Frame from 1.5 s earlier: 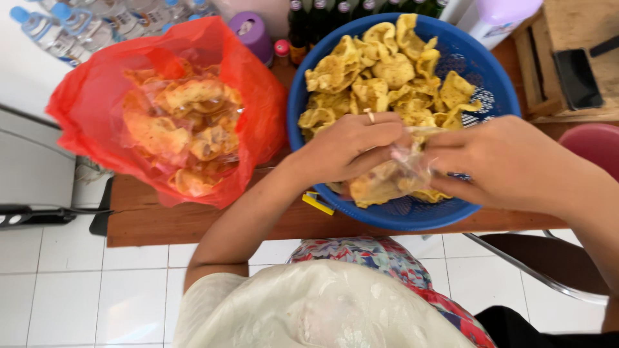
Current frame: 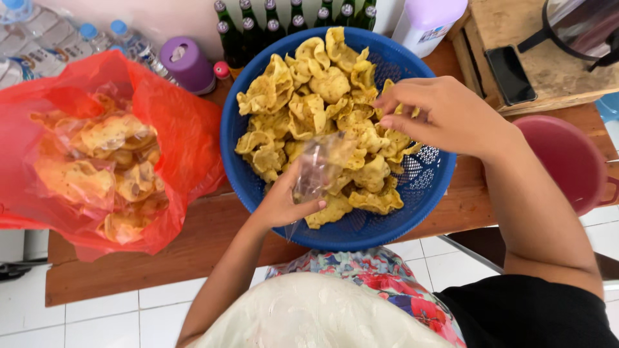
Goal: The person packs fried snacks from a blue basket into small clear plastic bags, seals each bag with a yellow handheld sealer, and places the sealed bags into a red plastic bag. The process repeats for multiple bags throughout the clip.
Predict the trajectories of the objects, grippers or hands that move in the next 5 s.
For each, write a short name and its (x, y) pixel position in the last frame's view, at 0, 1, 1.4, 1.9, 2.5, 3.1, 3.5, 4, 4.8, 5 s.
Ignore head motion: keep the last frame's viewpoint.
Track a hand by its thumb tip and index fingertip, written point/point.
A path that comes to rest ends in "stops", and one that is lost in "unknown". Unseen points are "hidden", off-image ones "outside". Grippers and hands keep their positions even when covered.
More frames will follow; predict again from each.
small clear plastic bag: (317, 172) (333, 165) (315, 153) (338, 161) (343, 171) (336, 178) (326, 181) (324, 193) (324, 200) (329, 183)
large yellow fried cracker: (395, 135) (421, 133) (397, 129) (426, 111) (401, 144) (383, 157) (366, 150) (355, 159) (359, 172) (379, 160)
left hand: (324, 204)/(321, 157) (334, 193)/(314, 138) (327, 186)/(300, 139) (333, 190)/(317, 142) (338, 197)/(325, 147) (347, 200)/(338, 150) (340, 180)/(335, 155) (349, 170)/(343, 156) (347, 176)/(348, 166) (345, 174)/(332, 153)
right hand: (392, 125)/(391, 111) (456, 138)/(448, 128) (400, 148)/(397, 104) (450, 108)/(448, 79) (433, 140)/(434, 113) (406, 157)/(407, 115) (380, 171)/(377, 139) (365, 170)/(365, 154) (370, 179)/(362, 171) (382, 161)/(375, 152)

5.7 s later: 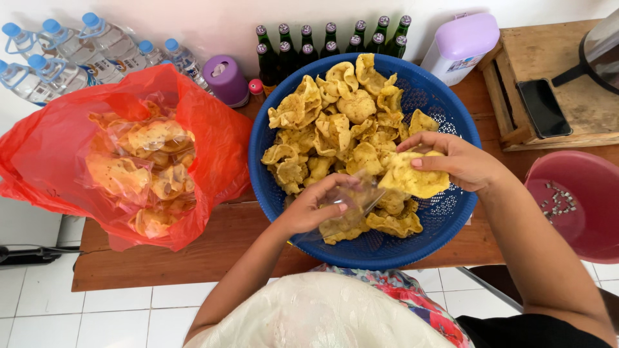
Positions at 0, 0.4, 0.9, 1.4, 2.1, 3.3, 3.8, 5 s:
small clear plastic bag: (346, 206) (351, 202) (349, 202) (359, 204) (360, 209) (355, 208) (353, 214) (357, 228)
large yellow fried cracker: (414, 175) (394, 184) (395, 184) (394, 168) (391, 192) (374, 177) (370, 175) (364, 202)
left hand: (346, 207)/(356, 182) (358, 205)/(362, 183) (348, 193)/(358, 179) (350, 192)/(360, 186) (355, 193)/(370, 188) (346, 169)/(358, 168) (346, 171)/(357, 163) (341, 173)/(346, 174)
right hand: (413, 162)/(398, 151) (395, 163)/(384, 167) (417, 215)/(378, 167) (392, 168)/(394, 163) (396, 195)/(375, 180) (373, 164)/(386, 151) (367, 178)/(371, 171) (360, 195)/(366, 184)

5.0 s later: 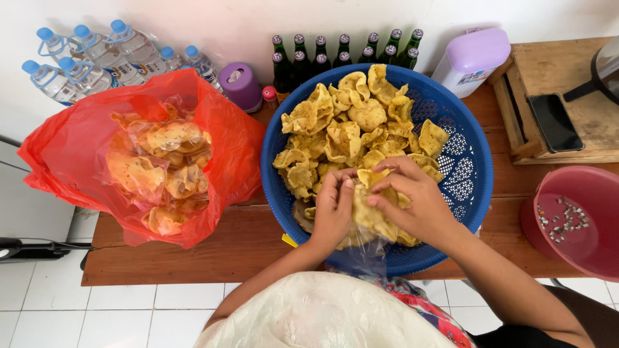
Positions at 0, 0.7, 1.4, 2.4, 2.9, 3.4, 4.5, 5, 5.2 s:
small clear plastic bag: (366, 234) (365, 243) (350, 240) (345, 222) (337, 214) (357, 235) (344, 192) (342, 179) (331, 171)
large yellow fried cracker: (373, 208) (368, 217) (365, 220) (358, 183) (353, 188) (364, 220) (341, 201) (325, 195) (318, 195)
left hand: (351, 180)/(356, 181) (361, 200)/(364, 194) (367, 210)/(362, 192) (367, 175)/(363, 170) (347, 159)/(351, 160) (346, 178)/(368, 190) (362, 151)/(368, 141) (329, 197)/(341, 181) (322, 195)/(326, 169)
right hand: (370, 201)/(376, 191) (379, 204)/(380, 205) (374, 205)/(379, 203) (379, 191)/(380, 170) (382, 186)/(389, 181) (390, 195)/(396, 197) (364, 194)/(343, 175) (375, 150)/(366, 145) (387, 137)/(384, 135)

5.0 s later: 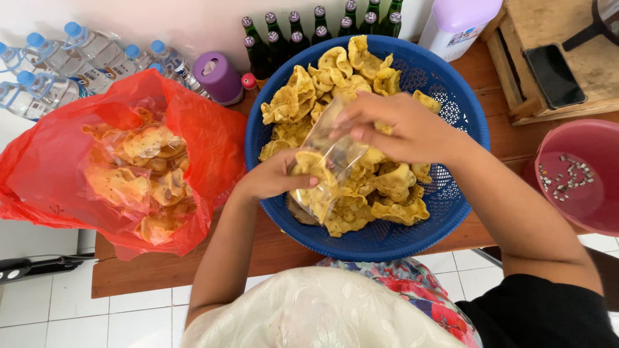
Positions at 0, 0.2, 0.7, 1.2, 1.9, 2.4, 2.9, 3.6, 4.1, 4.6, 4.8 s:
small clear plastic bag: (327, 164) (317, 157) (334, 171) (345, 173) (295, 208) (266, 246) (273, 273) (291, 263) (314, 220) (313, 219) (317, 211)
large yellow fried cracker: (313, 182) (307, 183) (321, 192) (327, 195) (291, 241) (265, 275) (270, 306) (288, 292) (306, 252) (309, 245) (310, 239)
rounded yellow fried cracker: hidden hidden (394, 102) (391, 127) (297, 190) (265, 229) (270, 269) (296, 258) (317, 227) (315, 220) (318, 211)
left hand: (317, 184)/(329, 166) (310, 183)/(312, 154) (321, 176)/(323, 163) (336, 190)/(330, 165) (294, 219)/(278, 197) (247, 229)/(252, 225) (260, 277)/(266, 261) (280, 230)/(285, 233) (306, 189)/(306, 195) (293, 226)/(298, 201) (301, 218)/(308, 206)
right hand: (356, 130)/(347, 126) (372, 113)/(369, 111) (408, 94)/(404, 75) (407, 119)/(407, 100) (304, 180)/(300, 162) (274, 220)/(260, 205) (277, 255)/(271, 247) (298, 245)/(286, 233) (330, 219)/(322, 208) (322, 208)/(309, 203) (325, 199)/(315, 195)

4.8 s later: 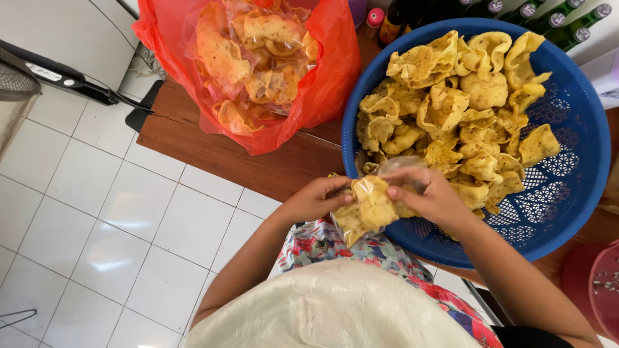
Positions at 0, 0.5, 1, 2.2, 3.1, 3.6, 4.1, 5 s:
small clear plastic bag: (372, 201) (369, 175) (378, 207) (362, 173) (396, 205) (404, 211) (407, 218) (404, 219)
large yellow fried cracker: (351, 222) (338, 191) (357, 223) (355, 202) (374, 229) (380, 232) (384, 238) (385, 243)
rounded yellow fried cracker: (373, 201) (360, 180) (383, 207) (364, 174) (401, 211) (407, 217) (414, 225) (407, 230)
small yellow fried cracker: hidden hidden hidden (444, 152) (449, 176) (441, 185) (422, 195) (417, 208)
left hand: (354, 198)/(364, 190) (368, 175)/(386, 191) (368, 204)/(415, 188) (334, 156)/(383, 160) (394, 201)/(416, 200) (396, 207)/(415, 204) (393, 202)/(414, 200) (395, 197)/(410, 197)
right hand: (388, 195)/(379, 185) (418, 220)/(402, 174) (412, 182)/(409, 176) (434, 161)/(440, 143) (459, 168)/(456, 157) (466, 189)/(442, 161) (448, 207)/(443, 184) (430, 208)/(424, 188)

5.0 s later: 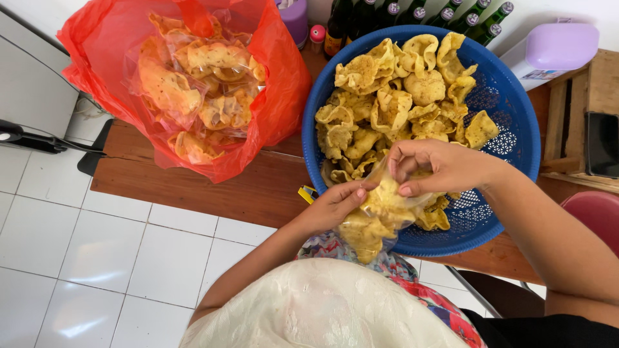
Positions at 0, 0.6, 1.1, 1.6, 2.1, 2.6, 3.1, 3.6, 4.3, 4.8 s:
small clear plastic bag: (377, 211) (366, 195) (360, 189) (302, 181) (174, 301) outside outside outside outside outside
large yellow fried cracker: (364, 237) (355, 220) (349, 209) (300, 205) (189, 318) outside outside outside outside outside
rounded yellow fried cracker: (382, 220) (372, 205) (369, 199) (303, 190) (181, 304) outside outside outside outside outside
small yellow fried cracker: (387, 198) (371, 187) (366, 186) (305, 177) (173, 297) outside outside outside outside outside
left hand: (366, 192)/(380, 189) (372, 148)/(373, 150) (363, 156)/(369, 157) (279, 150)/(284, 152) (140, 297)/(147, 292) outside outside outside outside outside
right hand: (399, 196)/(390, 179) (384, 176)/(377, 175) (380, 190)/(372, 180) (327, 160)/(335, 153) (184, 285)/(181, 273) outside outside outside outside outside

